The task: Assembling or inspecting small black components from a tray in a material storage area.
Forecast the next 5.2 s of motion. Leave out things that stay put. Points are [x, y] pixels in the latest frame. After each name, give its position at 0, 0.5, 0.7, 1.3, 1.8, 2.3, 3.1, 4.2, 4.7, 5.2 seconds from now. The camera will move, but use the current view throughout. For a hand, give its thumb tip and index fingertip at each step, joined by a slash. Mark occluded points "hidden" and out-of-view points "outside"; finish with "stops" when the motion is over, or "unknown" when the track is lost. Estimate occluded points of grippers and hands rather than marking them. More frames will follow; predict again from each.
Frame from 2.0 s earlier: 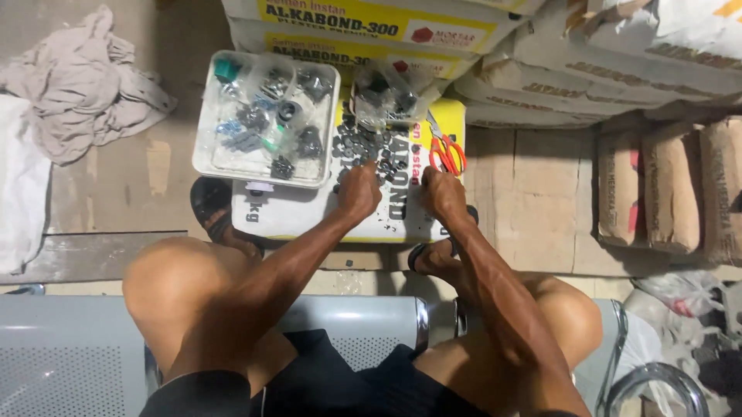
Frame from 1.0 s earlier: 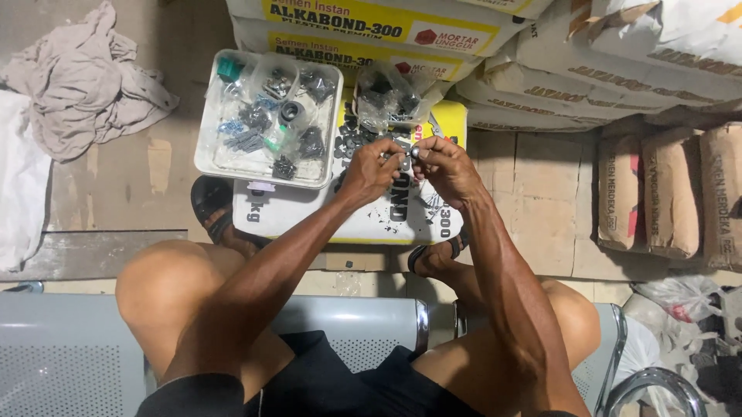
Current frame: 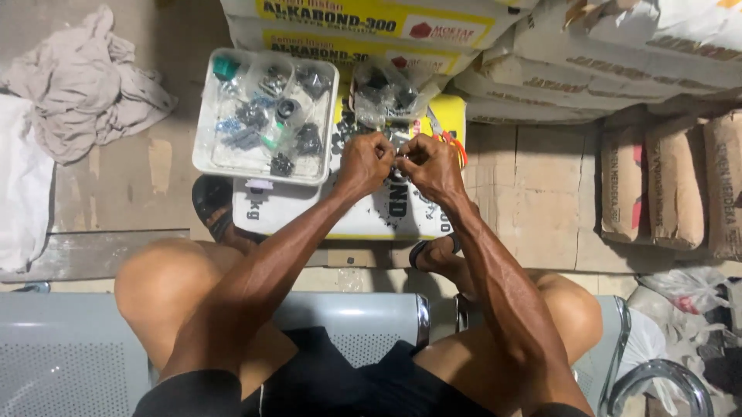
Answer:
small silver nail: hidden hidden hidden hidden hidden [396, 152] [399, 134] hidden hidden hidden
left hand: [391, 152]/[392, 156] [369, 173]/[371, 173] [369, 173]/[370, 173] [373, 182]/[375, 180] [374, 178]/[375, 181] [388, 157]/[392, 150] [390, 135]/[396, 140] [369, 182]/[371, 180] [369, 187]/[368, 172] [377, 143]/[378, 145]
right hand: [399, 161]/[402, 154] [407, 192]/[405, 186] [394, 194]/[391, 191] [386, 162]/[384, 162] [390, 162]/[390, 163] [400, 155]/[400, 156] [397, 142]/[398, 135] [396, 176]/[393, 170] [387, 172]/[388, 169] [395, 153]/[393, 153]

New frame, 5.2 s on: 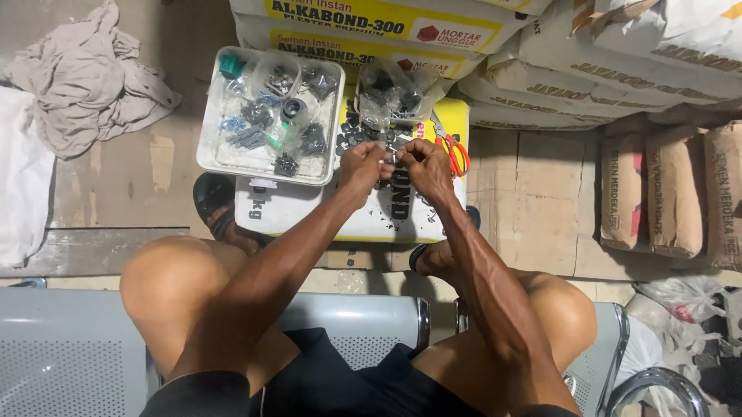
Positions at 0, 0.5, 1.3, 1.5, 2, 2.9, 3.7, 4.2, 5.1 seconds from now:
small silver nail: [397, 154] [406, 134] [407, 143] hidden hidden hidden hidden hidden hidden
left hand: [380, 145]/[382, 147] [402, 138]/[400, 129] [399, 165]/[400, 162] [372, 177]/[374, 176] [366, 177]/[364, 180] [391, 135]/[391, 139] [378, 165]/[381, 166] [368, 175]/[369, 179] [399, 137]/[399, 136]
right hand: [398, 156]/[396, 156] [402, 147]/[399, 148] [407, 154]/[412, 154] [415, 147]/[412, 145] [397, 175]/[393, 172] [407, 132]/[403, 134] [421, 155]/[419, 155] [390, 154]/[393, 150] [409, 140]/[412, 132]

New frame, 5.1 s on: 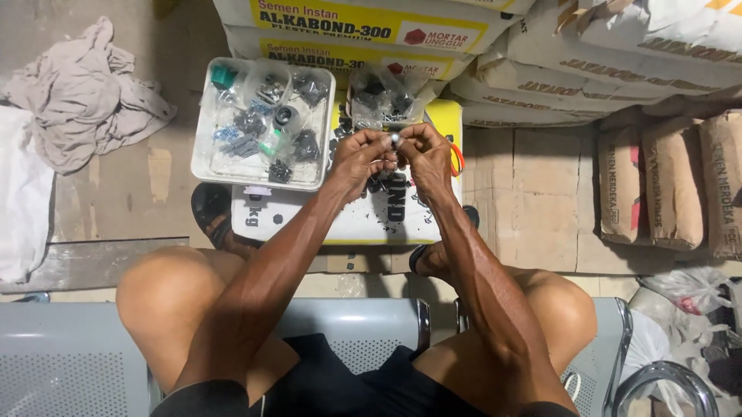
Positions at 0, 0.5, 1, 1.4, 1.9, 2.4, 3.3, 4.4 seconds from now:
small silver nail: [395, 138] [397, 140] [400, 153] [403, 152] [406, 151] [416, 147] [412, 140] [405, 146]
left hand: [388, 139]/[389, 137] [393, 145]/[392, 140] [385, 151]/[391, 151] [355, 174]/[354, 170] [376, 197]/[375, 193] [386, 183]/[385, 184] [391, 127]/[389, 123] [398, 146]/[403, 144]
right hand: [398, 142]/[401, 133] [401, 140]/[400, 145] [411, 152]/[409, 151] [411, 167]/[409, 163] [409, 158]/[405, 156] [421, 149]/[415, 148] [421, 150]/[417, 143] [408, 149]/[405, 141]

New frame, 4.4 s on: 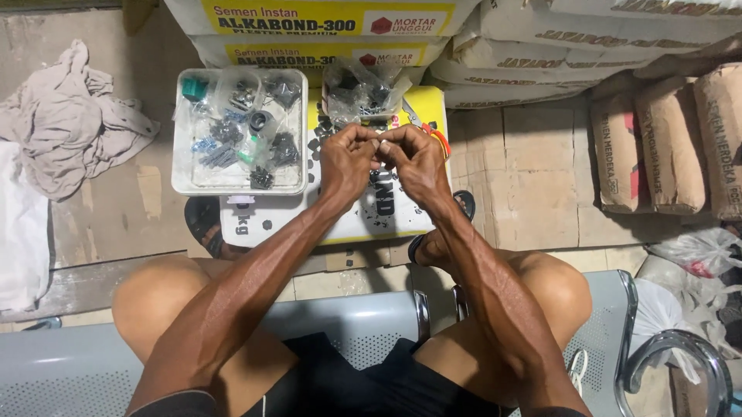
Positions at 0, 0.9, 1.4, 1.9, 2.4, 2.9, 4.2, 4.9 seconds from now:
left hand: [373, 142]/[378, 139] [352, 200]/[353, 196] [342, 183]/[348, 175] [352, 175]/[351, 177] [352, 149]/[348, 136] [354, 142]/[352, 138] [369, 149]/[376, 145] [356, 183]/[360, 179]
right hand: [381, 144]/[378, 136] [381, 171]/[380, 164] [368, 174]/[367, 168] [372, 171]/[373, 163] [373, 161]/[370, 149] [375, 156]/[372, 149] [375, 152]/[374, 141] [383, 183]/[381, 178]

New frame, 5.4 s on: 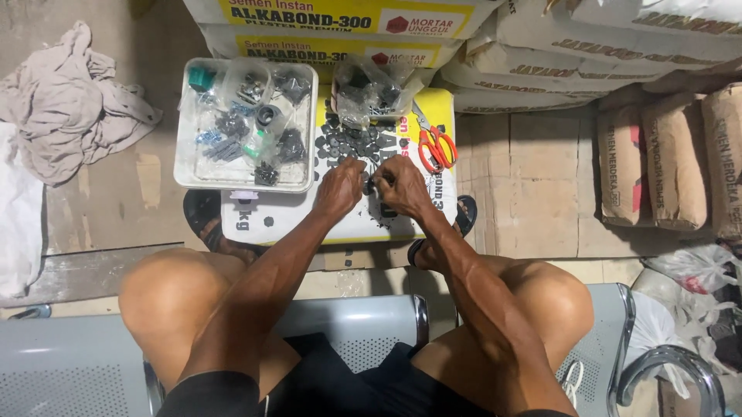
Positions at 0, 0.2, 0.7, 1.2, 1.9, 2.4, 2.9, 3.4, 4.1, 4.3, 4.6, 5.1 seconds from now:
small silver nail: hidden [378, 166] [372, 161] [372, 162] [375, 156] [384, 140] [386, 133] [380, 138] [375, 151] hidden hidden hidden
small black rubber washer: hidden hidden hidden hidden [362, 144] [363, 130] [375, 127] [372, 128] hidden hidden hidden hidden
left hand: [357, 177]/[361, 177] [358, 179]/[362, 177] [356, 180]/[361, 176] [355, 175]/[357, 174] [360, 143]/[358, 136] [357, 134]/[358, 124] [370, 125]/[372, 122] [367, 128]/[366, 123] [367, 154]/[375, 149] [365, 186]/[364, 181] [363, 196]/[363, 188] [363, 193]/[361, 194]
right hand: [378, 182]/[378, 181] [381, 170]/[382, 166] [377, 165]/[375, 162] [380, 164]/[376, 162] [382, 159]/[377, 149] [394, 146]/[388, 138] [396, 139]/[392, 131] [387, 147]/[383, 137] [369, 155]/[373, 153] [372, 169]/[374, 165] [390, 180]/[390, 179] [390, 182]/[388, 185]

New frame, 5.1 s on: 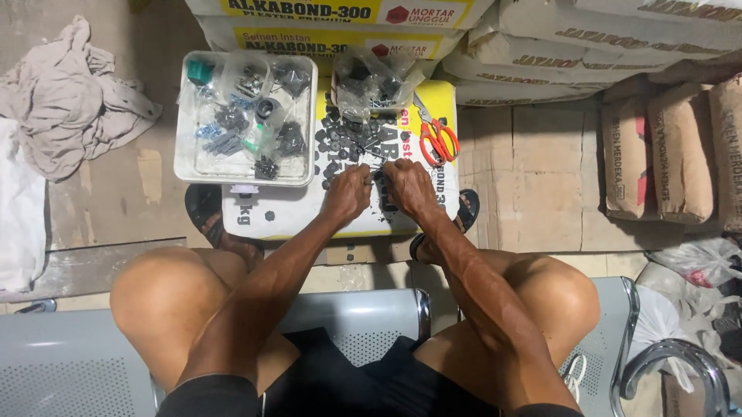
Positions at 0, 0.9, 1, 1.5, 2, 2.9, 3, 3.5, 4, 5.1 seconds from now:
small silver nail: hidden hidden hidden hidden hidden hidden [376, 146] [383, 148] [382, 151] [374, 126]
left hand: [365, 188]/[363, 188] [354, 175]/[357, 170] [356, 175]/[360, 169] [352, 176]/[357, 170] [352, 169]/[354, 167] [356, 169]/[357, 161] [360, 164]/[361, 159] [366, 162]/[365, 158] [367, 163]/[366, 159] [366, 131]/[371, 126]
right hand: [392, 176]/[390, 179] [388, 165]/[381, 155] [389, 164]/[380, 157] [401, 159]/[391, 151] [408, 165]/[398, 158] [388, 160]/[387, 132] [380, 161]/[376, 144] [381, 151]/[383, 145] [381, 152]/[385, 146] [375, 137]/[376, 122]

